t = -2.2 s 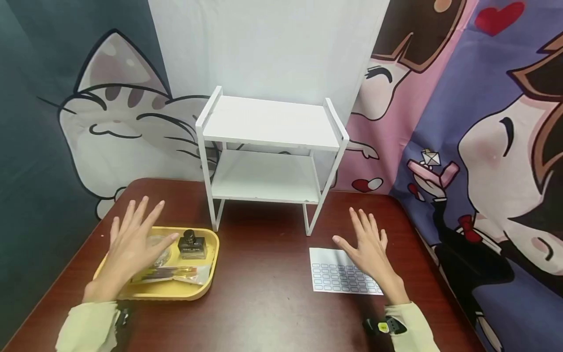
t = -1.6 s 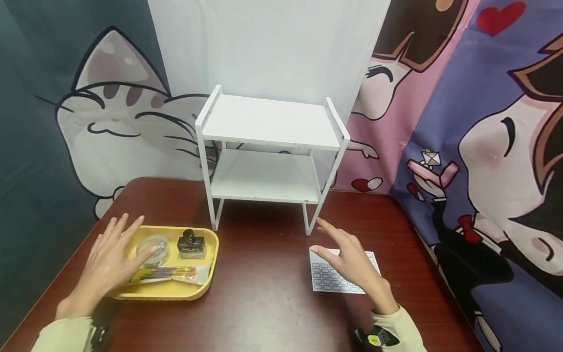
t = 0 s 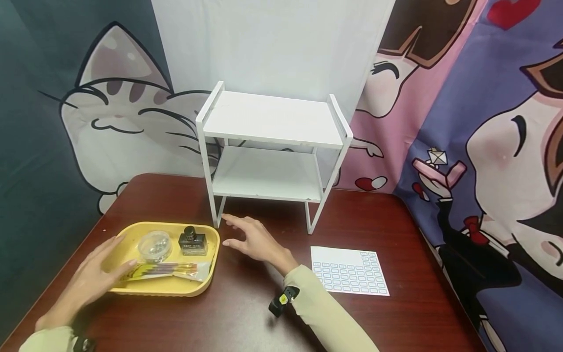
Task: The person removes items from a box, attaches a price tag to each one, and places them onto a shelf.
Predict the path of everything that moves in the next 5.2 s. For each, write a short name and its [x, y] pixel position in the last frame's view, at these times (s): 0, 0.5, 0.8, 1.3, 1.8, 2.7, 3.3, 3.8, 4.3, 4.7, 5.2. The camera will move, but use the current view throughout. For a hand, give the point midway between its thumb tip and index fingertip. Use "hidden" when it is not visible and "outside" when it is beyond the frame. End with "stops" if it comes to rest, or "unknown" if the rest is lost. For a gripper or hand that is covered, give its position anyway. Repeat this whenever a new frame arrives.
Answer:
small glass ink bottle with black cap: [193, 242] [193, 242] [193, 242] [193, 242] [193, 242] [193, 241] [189, 238] [208, 228] [250, 235] [264, 246] [269, 250]
right hand: [220, 230] [205, 232] [195, 233] [187, 235] [187, 236] [187, 238] [184, 231] [206, 221] [248, 227] [263, 239] [269, 245]

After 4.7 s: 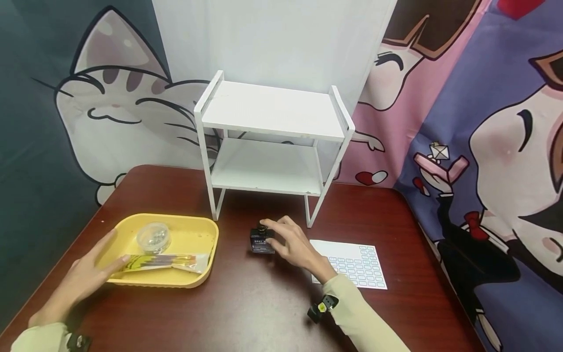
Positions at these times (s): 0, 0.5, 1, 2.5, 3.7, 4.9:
right hand: [262, 233] [268, 239] [269, 238] [275, 235] [354, 247] [362, 262]

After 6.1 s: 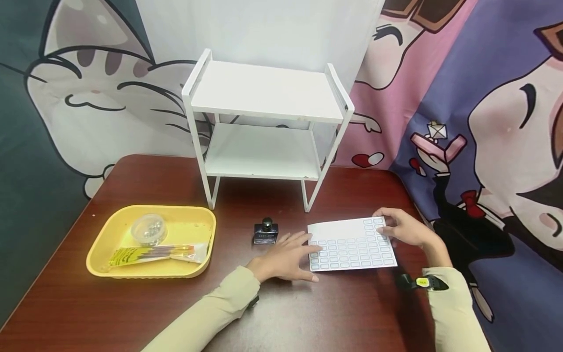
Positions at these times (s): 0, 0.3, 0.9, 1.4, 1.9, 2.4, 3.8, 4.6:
white sheet of blue-bordered labels: [351, 244] [352, 241] [325, 241] [290, 239] [291, 240] [286, 242] [293, 238] [291, 239]
left hand: [320, 266] [330, 261] [316, 219] [284, 203] [281, 210] [275, 209] [295, 225] [288, 209]
right hand: [375, 229] [377, 222] [359, 210] [325, 218] [320, 227] [315, 221] [302, 214] [306, 211]

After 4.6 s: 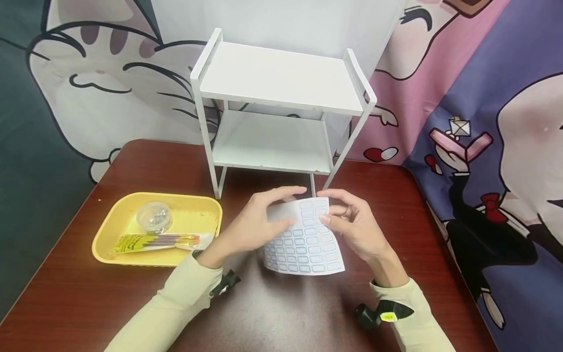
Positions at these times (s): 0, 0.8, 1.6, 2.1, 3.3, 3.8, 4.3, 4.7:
white sheet of blue-bordered labels: [301, 238] [301, 246] [301, 246] [299, 246] [297, 246] [295, 245] [301, 242] [314, 234]
left hand: [300, 207] [298, 223] [298, 223] [297, 222] [298, 229] [297, 227] [298, 224] [296, 221]
right hand: [319, 210] [314, 212] [313, 210] [311, 209] [310, 211] [310, 211] [313, 211] [330, 205]

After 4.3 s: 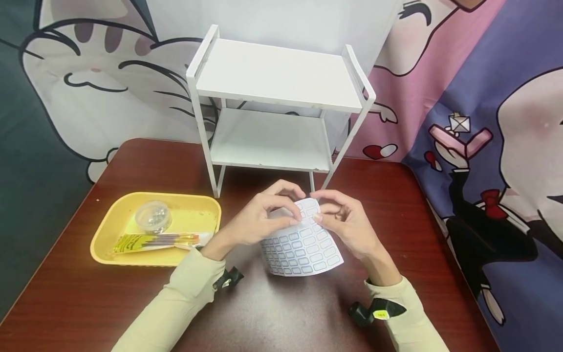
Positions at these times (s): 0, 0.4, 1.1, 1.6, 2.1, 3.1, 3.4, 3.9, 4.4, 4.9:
white sheet of blue-bordered labels: [300, 242] [314, 233] [336, 228] [347, 234] [350, 242] [354, 246] stops
small white price tag sticker: [301, 219] [297, 218] [295, 216] [291, 216] [288, 213] [274, 207] [273, 207] [270, 207] [269, 212] [272, 215]
left hand: [297, 223] [295, 221] [290, 219] [284, 217] [280, 218] [274, 210] [273, 211] [270, 211] [269, 215] [272, 217]
right hand: [312, 210] [329, 204] [356, 201] [374, 212] [380, 229] [387, 236] [380, 225] [312, 219] [278, 224] [280, 227]

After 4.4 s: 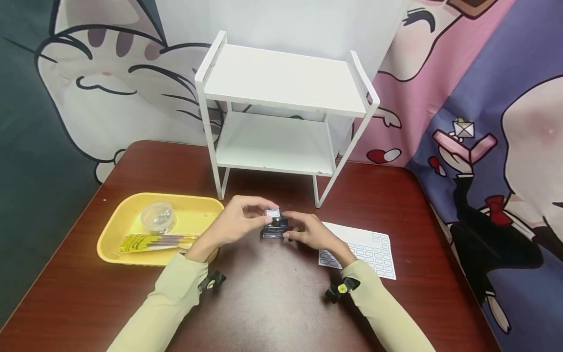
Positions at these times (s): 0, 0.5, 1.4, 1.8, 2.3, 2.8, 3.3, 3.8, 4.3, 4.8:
small white price tag sticker: [273, 213] [276, 217] [279, 223] [279, 222] [279, 223] [279, 223] [281, 223] stops

